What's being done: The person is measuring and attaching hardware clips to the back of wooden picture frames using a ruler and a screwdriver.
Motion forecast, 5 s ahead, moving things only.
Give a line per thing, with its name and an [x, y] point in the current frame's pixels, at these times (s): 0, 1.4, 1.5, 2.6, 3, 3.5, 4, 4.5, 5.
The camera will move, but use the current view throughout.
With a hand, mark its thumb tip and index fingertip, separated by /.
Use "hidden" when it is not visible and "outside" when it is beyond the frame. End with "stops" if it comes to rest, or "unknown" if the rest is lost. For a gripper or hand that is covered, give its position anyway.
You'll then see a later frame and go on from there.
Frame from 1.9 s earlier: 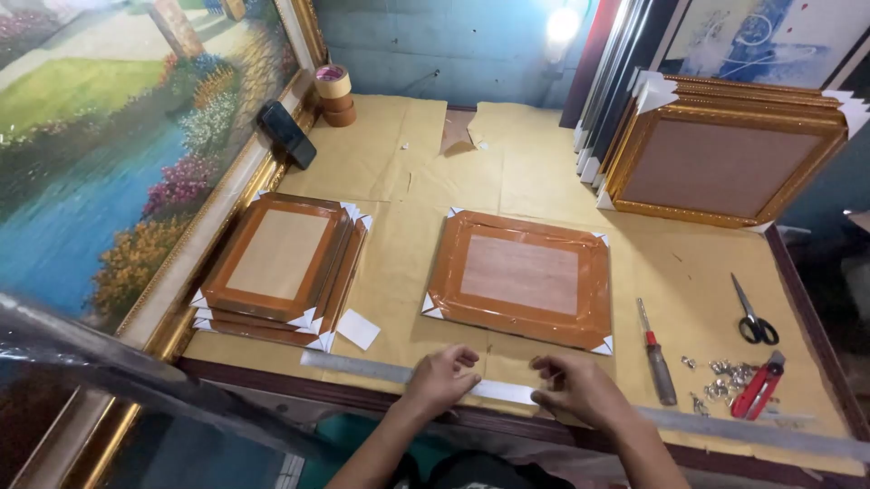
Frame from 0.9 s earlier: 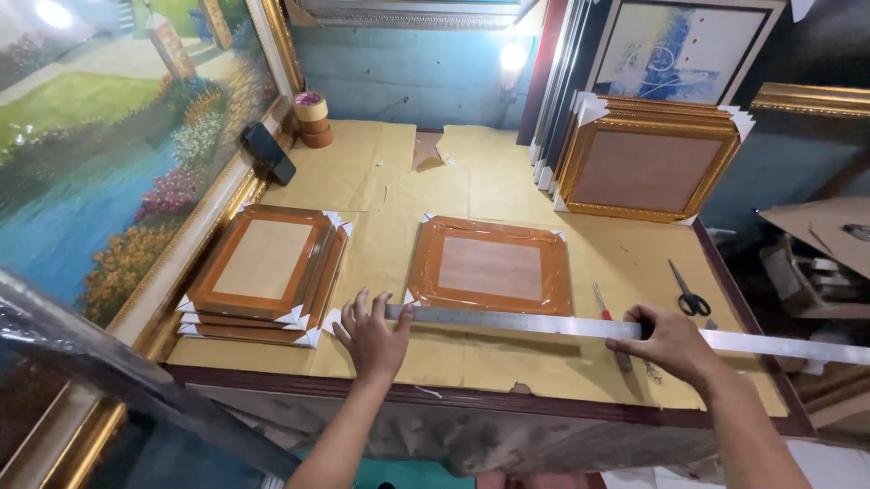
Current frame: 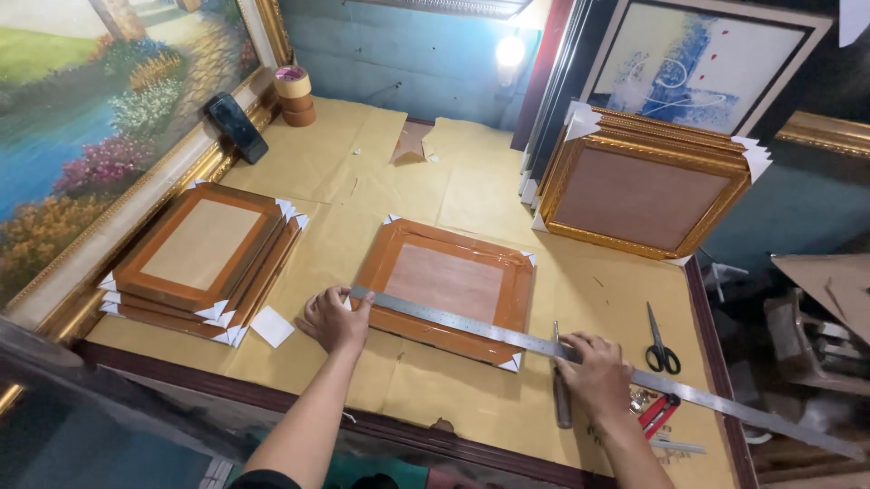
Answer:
long steel ruler: [593, 361] [574, 345] [575, 348] [566, 345] stops
screwdriver with clear and red handle: [560, 380] [578, 353] [568, 358] [489, 326] stops
right hand: [554, 359]/[562, 338] [544, 330]/[565, 319] [541, 322]/[541, 316] [448, 311]/[449, 312] [445, 317]/[445, 313] [447, 322]/[445, 318] stops

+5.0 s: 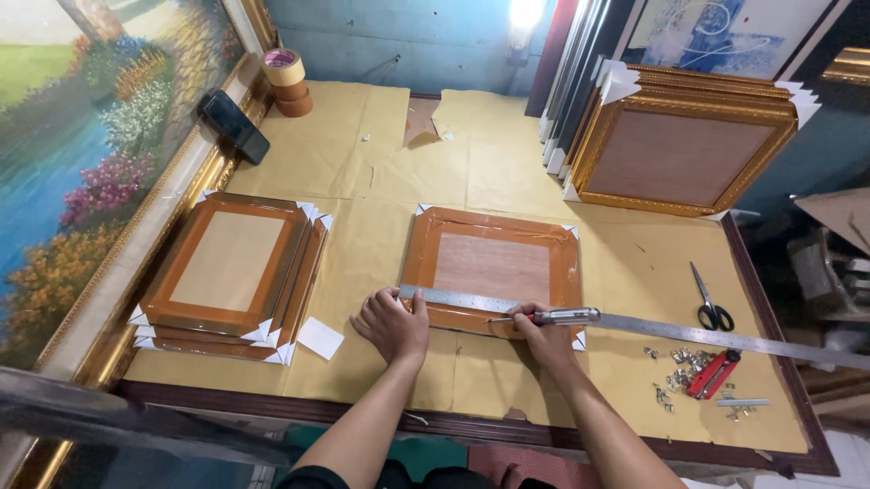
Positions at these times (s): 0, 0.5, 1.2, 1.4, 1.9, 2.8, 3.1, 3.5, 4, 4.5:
long steel ruler: [643, 326] [644, 326] [642, 326] [644, 327] [646, 328] [627, 349] [599, 404] [564, 409] [557, 407] [547, 406]
screwdriver with clear and red handle: [544, 318] [544, 316] [545, 315] [544, 317] [581, 316] [625, 376] [558, 424] [538, 420] [661, 392] [781, 408]
left hand: [418, 297]/[396, 294] [418, 297]/[396, 294] [418, 297]/[396, 294] [418, 297]/[396, 295] [420, 296]/[399, 293] [474, 351]/[470, 328] [419, 397]/[418, 382] [384, 401]/[383, 383] [513, 399]/[522, 379] [694, 397]/[699, 395]
right hand: [514, 317]/[511, 316] [515, 316]/[511, 315] [513, 316]/[509, 318] [513, 315]/[511, 317] [550, 297]/[549, 293] [605, 364]/[587, 352] [540, 415]/[525, 402] [515, 406]/[512, 389] [668, 366]/[658, 342] [785, 428]/[785, 368]

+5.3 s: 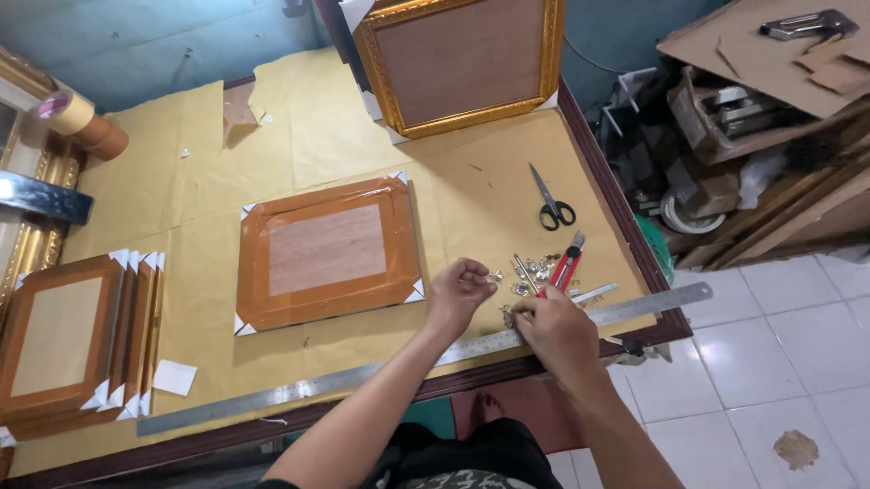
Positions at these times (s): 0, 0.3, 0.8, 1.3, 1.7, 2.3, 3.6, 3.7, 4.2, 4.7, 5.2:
screwdriver with clear and red handle: [545, 302] [528, 297] [496, 317] [350, 327] [316, 313] [316, 298] [269, 297] [271, 296] [264, 290] [281, 290] [263, 292]
small metal hanger clip: [493, 277] [472, 287] [431, 304] [316, 316] [273, 310] [301, 301] [306, 310] [307, 309] [305, 311] [291, 315] [293, 317]
tiny metal screw: hidden hidden [458, 301] [318, 320] hidden hidden hidden hidden hidden hidden hidden
left hand: [495, 291]/[487, 274] [474, 310]/[465, 290] [428, 312]/[427, 292] [318, 322]/[317, 311] [268, 311]/[270, 304] [295, 301]/[294, 290] [302, 311]/[310, 294] [303, 311]/[311, 294] [298, 308]/[306, 293] [299, 346]/[287, 316] [304, 350]/[296, 319]
right hand: [515, 319]/[513, 315] [505, 319]/[507, 323] [460, 309]/[467, 302] [320, 321]/[321, 324] [311, 321]/[304, 295] [328, 323]/[325, 296] [280, 295]/[273, 288] [281, 294]/[270, 289] [269, 291]/[261, 292] [266, 290]/[285, 256] [251, 295]/[276, 273]

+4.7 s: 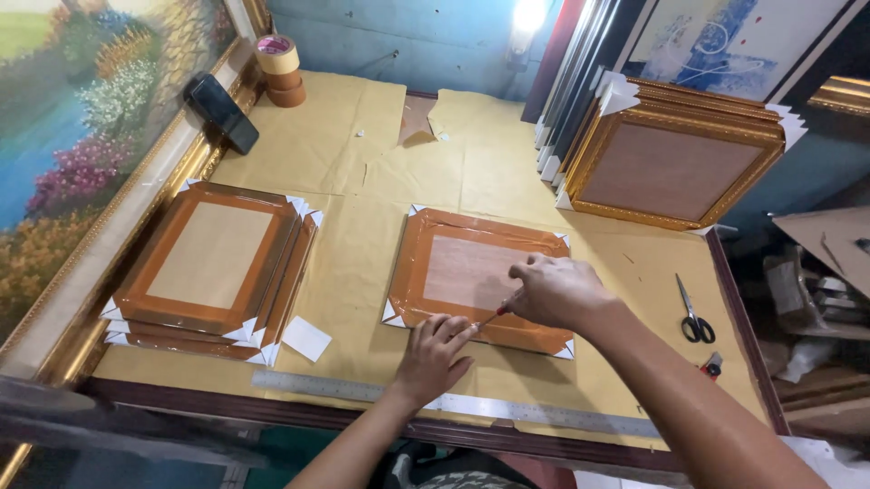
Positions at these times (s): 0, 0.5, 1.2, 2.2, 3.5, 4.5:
right hand: [503, 303]/[514, 278] [495, 303]/[516, 292] [509, 300]/[514, 316] [521, 290]/[530, 314] [513, 302]/[497, 309] [506, 299]/[499, 304]

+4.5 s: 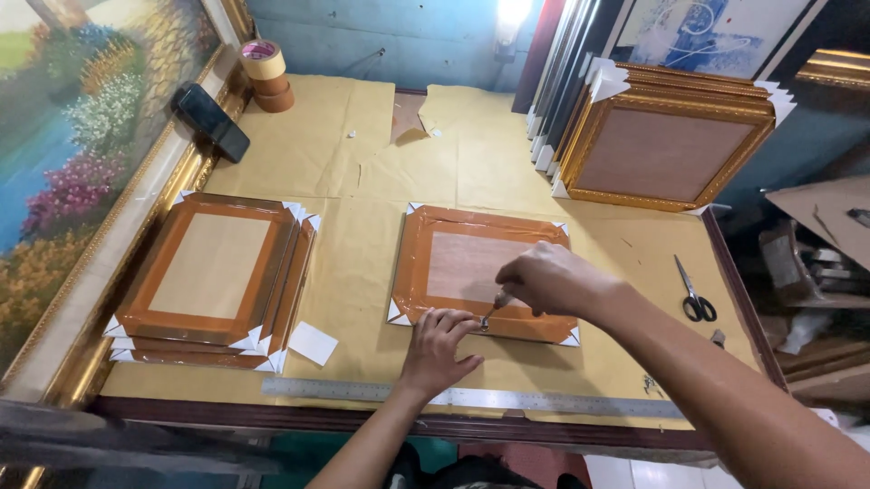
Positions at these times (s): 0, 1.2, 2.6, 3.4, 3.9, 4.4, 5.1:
right hand: [509, 289]/[502, 295] [488, 300]/[508, 296] [529, 300]/[513, 303] [507, 293]/[530, 288] [495, 289]/[511, 277] [503, 295]/[528, 289] [532, 295]/[508, 310]

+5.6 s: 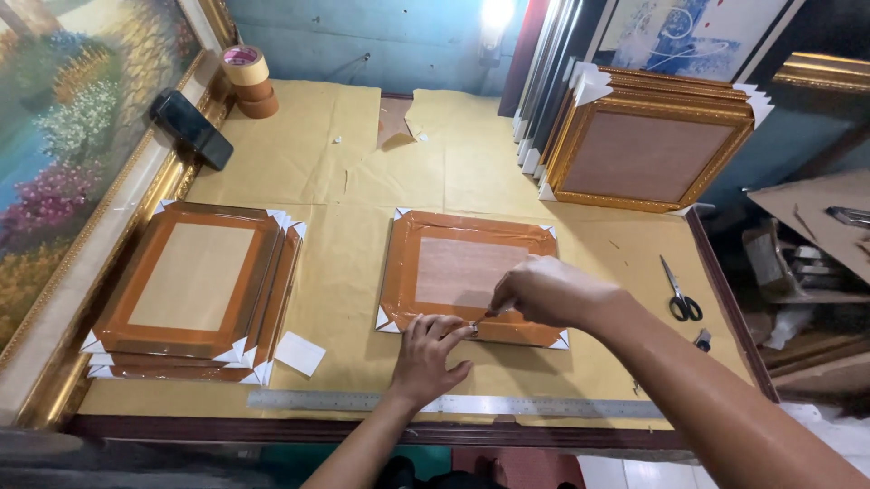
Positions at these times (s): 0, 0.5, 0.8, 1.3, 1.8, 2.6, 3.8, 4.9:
right hand: [518, 306]/[495, 310] [514, 301]/[489, 303] [485, 295]/[504, 302] [502, 290]/[514, 294] [494, 292]/[519, 289] [495, 301]/[495, 313] [482, 296]/[502, 286] [493, 298]/[511, 289]

